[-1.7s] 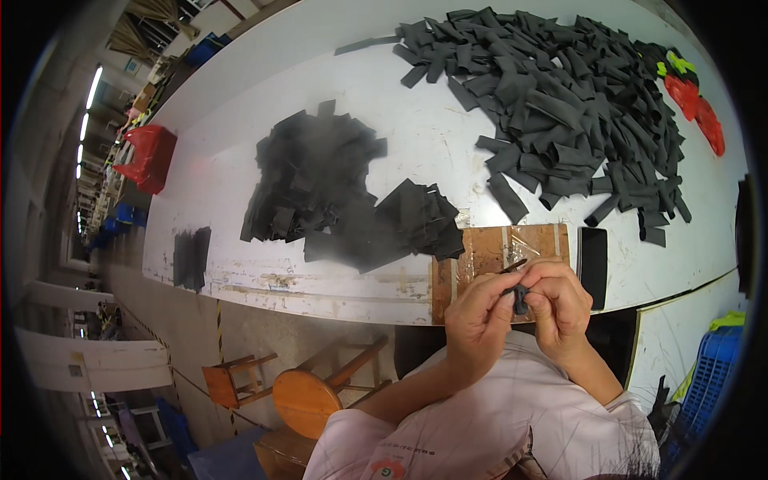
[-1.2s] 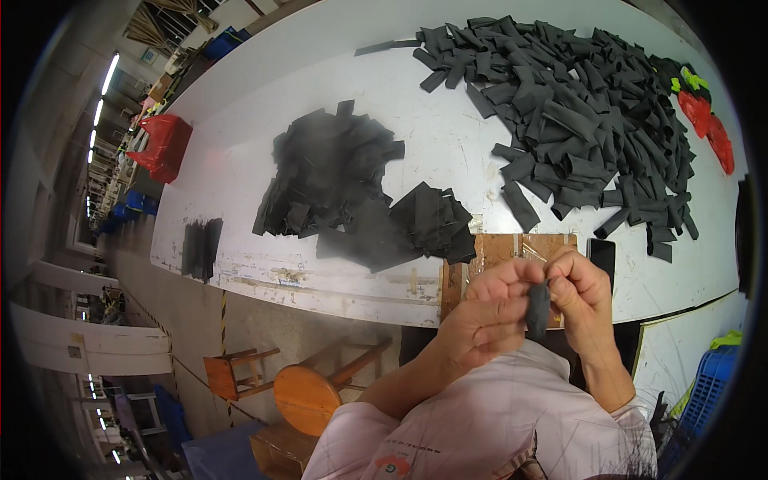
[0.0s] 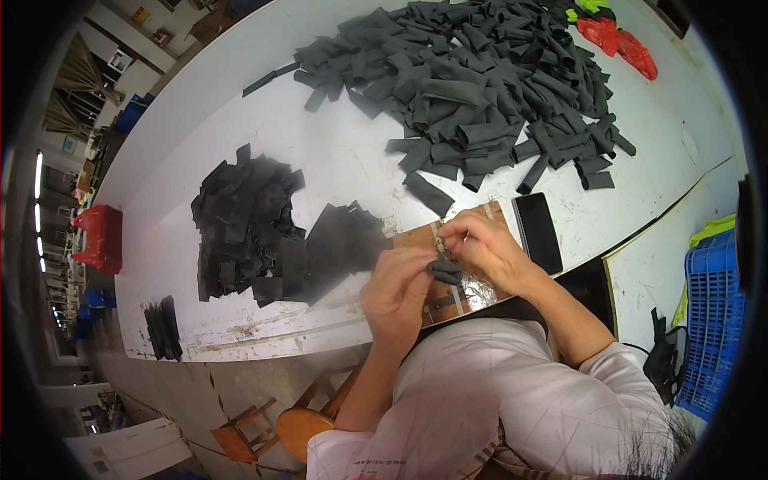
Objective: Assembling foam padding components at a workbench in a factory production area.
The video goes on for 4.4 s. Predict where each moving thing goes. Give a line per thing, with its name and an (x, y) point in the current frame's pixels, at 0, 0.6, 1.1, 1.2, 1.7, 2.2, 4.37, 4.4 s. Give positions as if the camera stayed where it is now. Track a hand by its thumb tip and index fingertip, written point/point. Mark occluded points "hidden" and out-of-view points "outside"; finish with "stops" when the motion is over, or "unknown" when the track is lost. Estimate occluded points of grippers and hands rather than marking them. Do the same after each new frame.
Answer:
dark gray fabric sleeve: (445, 270) (449, 269) (441, 273) (443, 270) (423, 270) (422, 274) hidden hidden
left hand: (431, 274)/(429, 254) (453, 275)/(451, 263) (451, 272)/(447, 260) (447, 274)/(444, 260) (400, 274)/(403, 265) (398, 275)/(404, 267) (421, 304)/(420, 305) (420, 304)/(420, 303)
right hand: (448, 252)/(448, 242) (451, 275)/(451, 269) (451, 267)/(441, 258) (450, 266)/(443, 257) (446, 269)/(443, 260) (439, 282)/(453, 275) (457, 302)/(458, 299) (457, 304)/(459, 300)

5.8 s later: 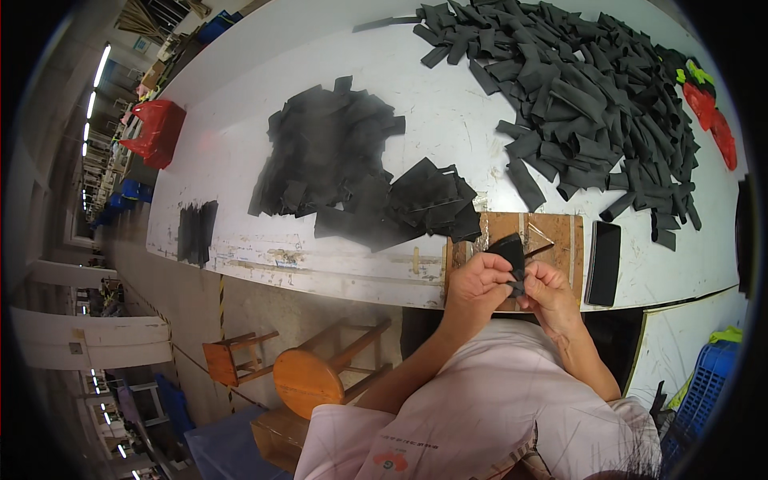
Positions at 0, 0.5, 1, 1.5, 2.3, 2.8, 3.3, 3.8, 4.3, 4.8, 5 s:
dark gray fabric sleeve: (510, 258) (529, 281) (526, 272) (531, 252) (527, 252) (524, 246) (510, 255) (472, 238) (477, 236) (507, 252) (518, 250)
left hand: (510, 290)/(509, 266) (518, 291)/(520, 271) (518, 285)/(511, 265) (509, 240)/(527, 210) (512, 228)/(531, 218) (512, 223)/(522, 214) (481, 236)/(498, 221) (459, 237)/(476, 229) (490, 243)/(485, 210) (501, 253)/(501, 244) (534, 257)/(535, 244)
right hand: (525, 278)/(525, 286) (539, 284)/(542, 286) (544, 278)/(546, 279) (550, 235)/(543, 249) (539, 233)/(540, 251) (538, 230)/(537, 250) (519, 237)/(519, 251) (491, 230)/(492, 246) (487, 226)/(486, 233) (523, 268)/(525, 260) (527, 268)/(527, 255)

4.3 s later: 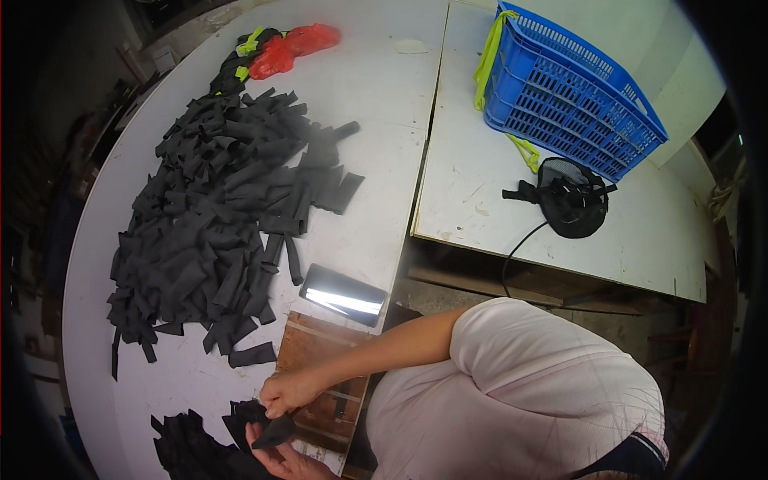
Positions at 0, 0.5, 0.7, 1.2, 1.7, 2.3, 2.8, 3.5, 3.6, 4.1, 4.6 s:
dark gray fabric sleeve: (275, 433) (286, 426) (284, 420) (288, 425) (175, 325) hidden hidden hidden hidden hidden hidden
dark gray fabric sleeve: hidden hidden hidden hidden hidden (257, 438) (300, 431) (310, 423) (306, 425) (284, 412) (289, 409)
left hand: (277, 434)/(252, 426) (281, 436)/(277, 430) (282, 426)/(273, 419) (271, 443)/(266, 434) (234, 427)/(226, 429) (251, 452)/(247, 450) (287, 451)/(286, 442) (308, 437)/(306, 436) (312, 436)/(310, 435) (313, 417)/(303, 419) (308, 424)/(292, 424)
right hand: (270, 419)/(281, 414) (304, 414)/(299, 409) (308, 406)/(298, 401) (309, 404)/(298, 398) (221, 378)/(245, 375) (317, 452)/(306, 435) (323, 419)/(319, 417) (332, 414)/(319, 410) (333, 425)/(313, 416) (321, 406)/(310, 406) (313, 416)/(322, 414)

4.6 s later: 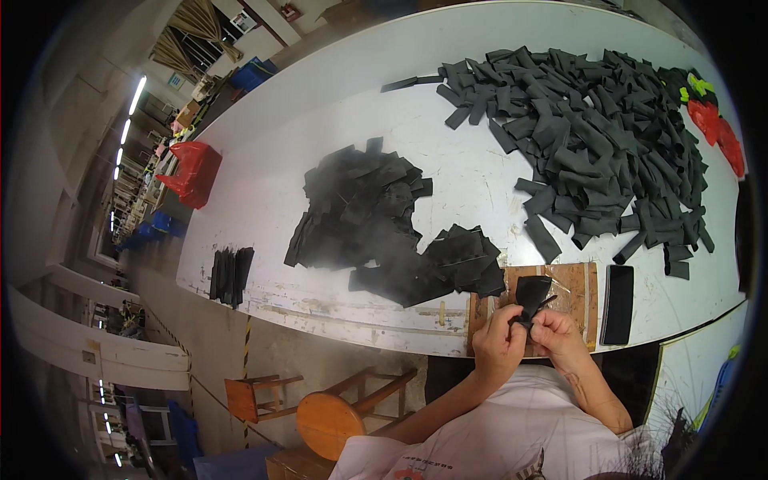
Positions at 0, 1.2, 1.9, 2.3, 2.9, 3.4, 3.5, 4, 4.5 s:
dark gray fabric sleeve: (530, 299) (537, 312) (550, 316) (513, 310) (536, 308) (536, 307) (545, 302) (540, 313) (544, 313)
left hand: (513, 321)/(514, 306) (517, 312)/(539, 284) (534, 312)/(529, 276) (505, 299)/(524, 274) (537, 302)/(532, 295) (532, 298)/(532, 295) (530, 299)/(535, 296) (546, 308)/(547, 303) (539, 310)/(543, 296)
right hand: (535, 327)/(536, 333) (547, 296)/(549, 311) (541, 290)/(544, 303) (534, 287)/(538, 302) (547, 306)/(553, 296) (541, 314)/(547, 308) (538, 315)/(541, 310) (540, 319)/(541, 308) (545, 315)/(546, 304)

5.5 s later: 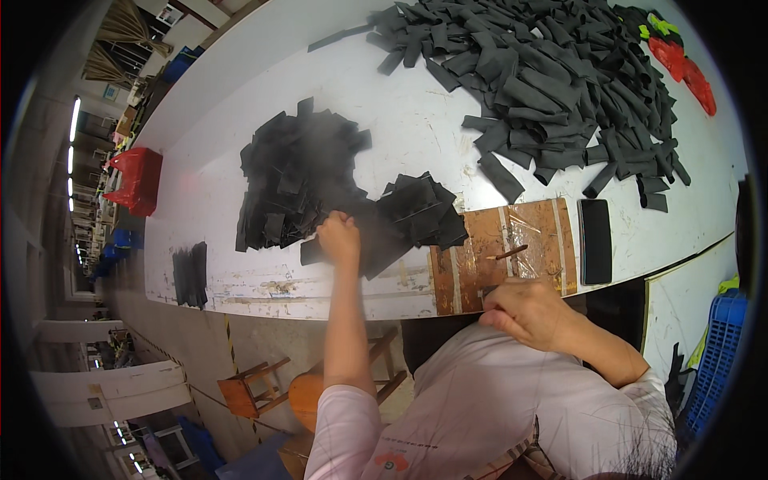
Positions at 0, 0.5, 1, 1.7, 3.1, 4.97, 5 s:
dark gray fabric sleeve: (366, 234) (441, 224) (449, 235) (435, 263) (477, 313) (514, 254) (515, 255)
left hand: (347, 217)/(342, 220) (418, 230)/(414, 223) (426, 273)/(430, 260) (426, 271)/(423, 262) (469, 324)/(476, 283) (494, 252)/(499, 241) (499, 253)/(503, 242)
right hand: (486, 320)/(498, 310) (431, 254)/(428, 251) (449, 236)/(436, 241) (445, 273)/(452, 262) (478, 296)/(475, 303) (505, 284)/(518, 239) (505, 282)/(517, 236)

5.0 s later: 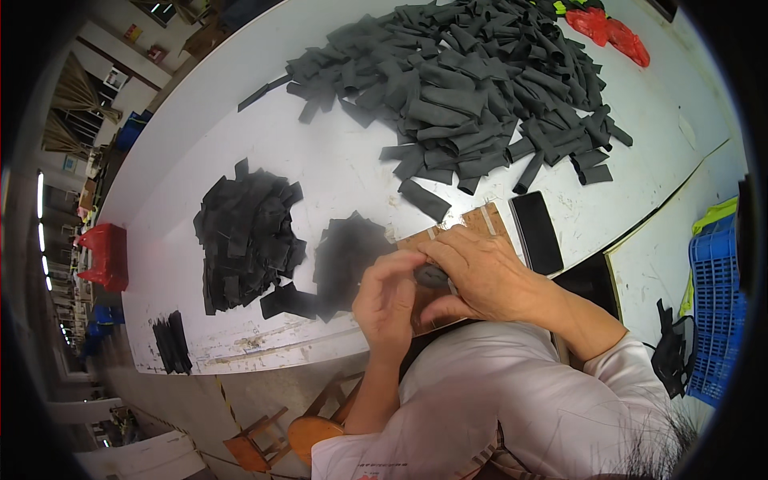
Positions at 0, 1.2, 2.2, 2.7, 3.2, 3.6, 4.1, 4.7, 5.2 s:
dark gray fabric sleeve: (431, 276) (414, 276) hidden hidden hidden hidden hidden hidden hidden
dark gray fabric sleeve: (304, 305) (304, 305) (303, 295) (394, 319) (420, 343) (401, 329) (374, 316) (385, 296) (406, 352)
left hand: (411, 279)/(414, 268) (383, 283)/(390, 273) (290, 293)/(289, 295) (359, 322)/(359, 315) (391, 329)/(395, 320) (395, 323)/(390, 318) (371, 325)/(364, 321) (384, 315)/(372, 304) (397, 360)/(400, 329)
right hand: (430, 302)/(431, 257) (444, 279)/(444, 270) (417, 339)/(411, 321) (401, 321)/(404, 310) (420, 335)/(421, 320) (398, 332)/(399, 316) (384, 323)/(381, 316) (389, 315)/(395, 320) (408, 334)/(411, 337)

